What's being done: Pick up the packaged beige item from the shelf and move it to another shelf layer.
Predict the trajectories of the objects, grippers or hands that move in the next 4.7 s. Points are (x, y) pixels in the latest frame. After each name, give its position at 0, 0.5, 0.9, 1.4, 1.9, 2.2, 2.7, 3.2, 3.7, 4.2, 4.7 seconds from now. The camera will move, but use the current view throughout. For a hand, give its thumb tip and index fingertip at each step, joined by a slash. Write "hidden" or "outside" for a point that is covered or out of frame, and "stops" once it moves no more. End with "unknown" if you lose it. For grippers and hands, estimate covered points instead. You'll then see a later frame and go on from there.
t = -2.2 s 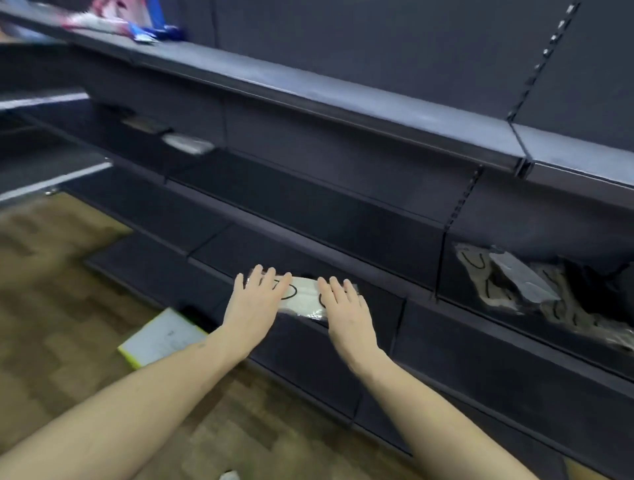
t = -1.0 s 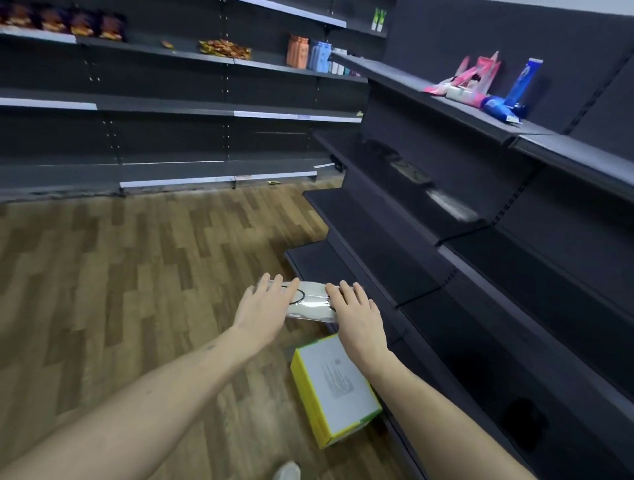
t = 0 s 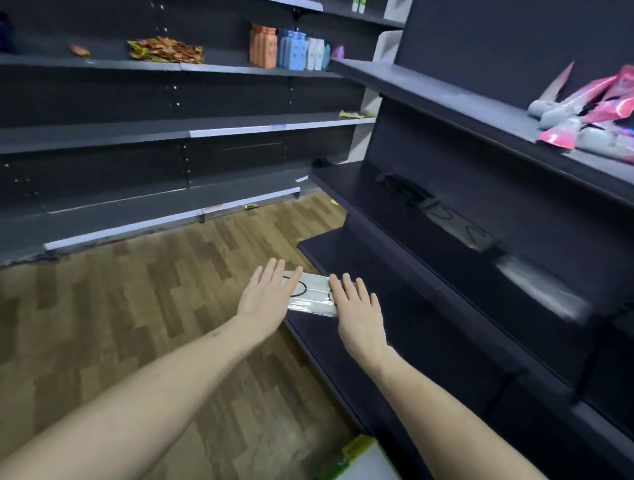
beige packaged mask with black loops: (313, 294) (385, 258) (425, 251) (464, 236) (465, 243) (467, 245) (470, 240) (470, 244) (470, 244) (470, 244) hidden
left hand: (278, 296)/(298, 259) (354, 238)/(378, 215) (384, 229)/(413, 215) (421, 212)/(445, 197) (438, 220)/(448, 203) (433, 223)/(454, 213) (443, 229)/(454, 217) (422, 239)/(437, 237) (466, 287)/(486, 289) outside outside
right hand: (349, 309)/(339, 272) (411, 266)/(408, 235) (450, 255)/(451, 225) (474, 238)/(486, 213) (451, 232)/(483, 228) (457, 229)/(475, 228) (455, 233)/(480, 223) (446, 250)/(463, 235) (487, 317)/(518, 317) outside outside

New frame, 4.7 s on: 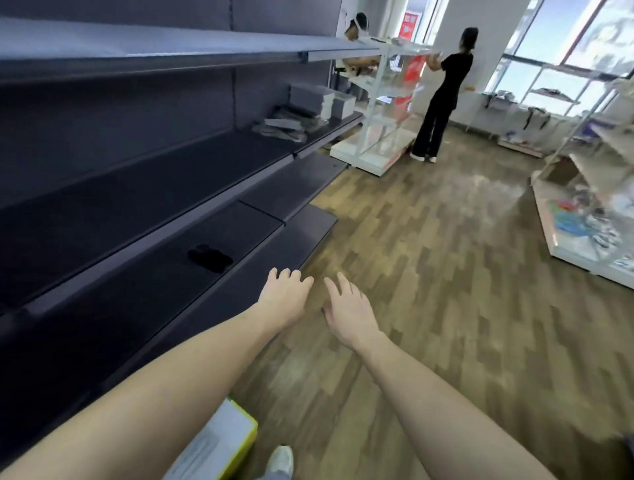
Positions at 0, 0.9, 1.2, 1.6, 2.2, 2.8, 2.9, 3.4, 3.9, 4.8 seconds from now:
beige packaged mask with black loops: (274, 133) (274, 133) (274, 133) (274, 133) (274, 133) (279, 143) (276, 144) (274, 146) (273, 145) (278, 155)
left hand: (297, 297)/(306, 277) (345, 198)/(345, 190) (342, 183)/(339, 173) (320, 158)/(314, 145) (295, 145)/(279, 138) (305, 138)/(283, 138) (304, 141)/(285, 136) (302, 143)/(280, 138) (302, 146)/(279, 141) (301, 154)/(275, 142)
right hand: (324, 304)/(329, 276) (359, 199)/(359, 184) (353, 176)/(350, 163) (330, 162)/(324, 149) (296, 142)/(292, 139) (299, 132)/(289, 128) (293, 135)/(281, 131) (288, 142)/(277, 137) (290, 142)/(280, 142) (292, 147)/(280, 144)

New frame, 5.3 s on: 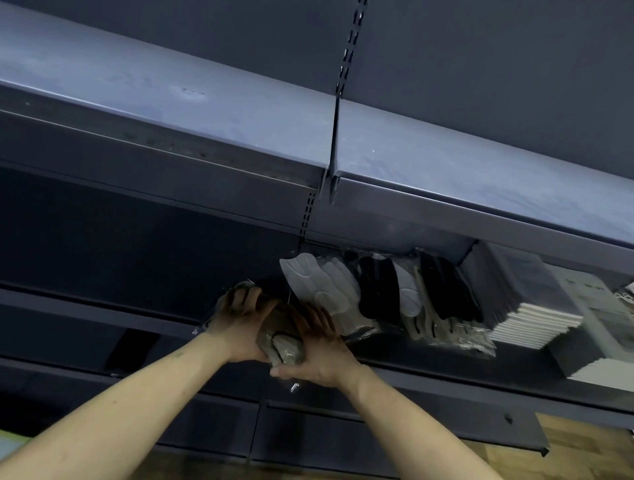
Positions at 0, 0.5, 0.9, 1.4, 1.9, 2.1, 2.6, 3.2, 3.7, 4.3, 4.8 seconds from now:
beige packaged mask with black loops: (274, 332) (265, 330) (264, 325) (262, 331) (256, 335) (245, 341) (10, 454) outside hidden outside outside
left hand: (279, 360)/(279, 302) (271, 356)/(267, 297) (249, 353)/(266, 291) (231, 337)/(263, 301) (218, 340)/(248, 301) (203, 337)/(234, 304) outside unknown
right hand: (274, 369)/(288, 303) (265, 372)/(278, 307) (274, 346)/(289, 303) (281, 349)/(289, 312) (280, 364)/(276, 329) (284, 363)/(268, 325) (107, 436)/(66, 389) outside outside outside outside

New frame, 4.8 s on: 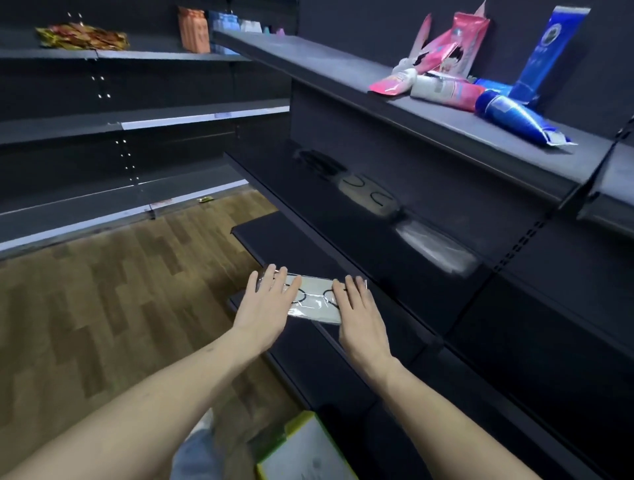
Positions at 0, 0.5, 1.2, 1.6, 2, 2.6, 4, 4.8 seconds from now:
beige packaged mask with black loops: (313, 299) (308, 193) (344, 166) (344, 165) (342, 163) (344, 162) (331, 189) hidden
left hand: (278, 302)/(297, 268) (295, 222)/(314, 202) (349, 185)/(354, 182) (351, 190)/(362, 183) (343, 188)/(366, 182) (341, 195)/(354, 186) outside/(459, 479) outside
right hand: (349, 314)/(341, 283) (348, 243)/(343, 213) (372, 206)/(395, 188) (361, 199)/(385, 187) (371, 203)/(382, 192) (369, 207)/(383, 200) outside outside

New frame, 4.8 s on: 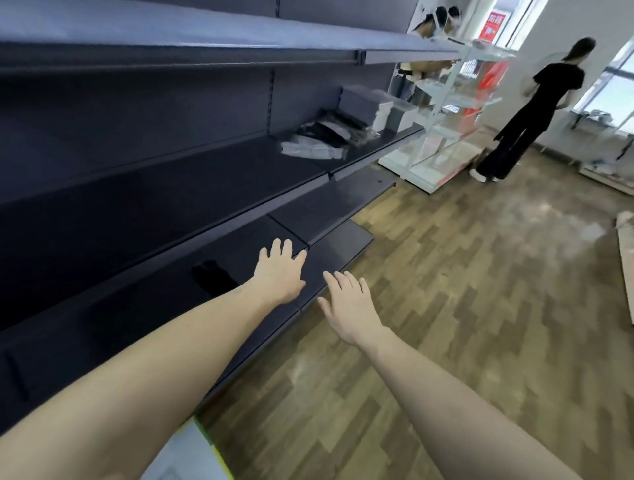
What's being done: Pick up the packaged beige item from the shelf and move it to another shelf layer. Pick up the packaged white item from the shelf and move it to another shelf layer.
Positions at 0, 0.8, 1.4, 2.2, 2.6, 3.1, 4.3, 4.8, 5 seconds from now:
white packaged mask: (310, 149) (310, 149) (310, 149) (311, 164) (307, 167) (311, 164) (315, 163) stops
left hand: (304, 278)/(302, 245) (345, 214)/(339, 192) (333, 160)/(318, 148) (332, 163)/(313, 157) (329, 167)/(308, 156) (335, 166)/(313, 155) stops
right hand: (319, 296)/(327, 270) (361, 209)/(362, 195) (343, 168)/(341, 156) (332, 159)/(323, 155) (326, 147)/(324, 141) (328, 153)/(317, 147) (328, 154)/(321, 139) (330, 147)/(325, 138) (333, 142)/(326, 141)

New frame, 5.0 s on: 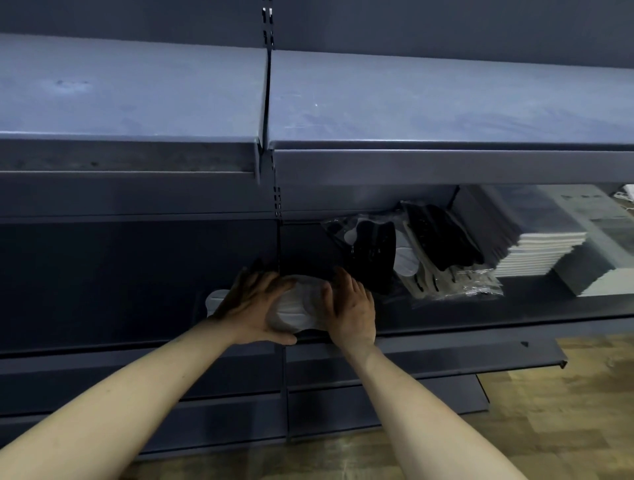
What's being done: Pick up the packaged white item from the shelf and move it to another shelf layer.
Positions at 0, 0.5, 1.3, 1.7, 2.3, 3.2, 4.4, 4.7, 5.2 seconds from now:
white packaged mask: (294, 304) (285, 302) (289, 297) (284, 302) (287, 319) (261, 354) outside outside hidden
left hand: (295, 341)/(295, 283) (281, 330)/(271, 278) (301, 315)/(261, 257) (272, 344)/(268, 278) (265, 350)/(277, 291) (224, 353)/(243, 315) outside unknown
right hand: (326, 283)/(337, 269) (327, 292)/(328, 287) (326, 294)/(331, 283) (326, 292)/(333, 284) (307, 304)/(317, 283) (308, 372)/(281, 328) outside outside outside

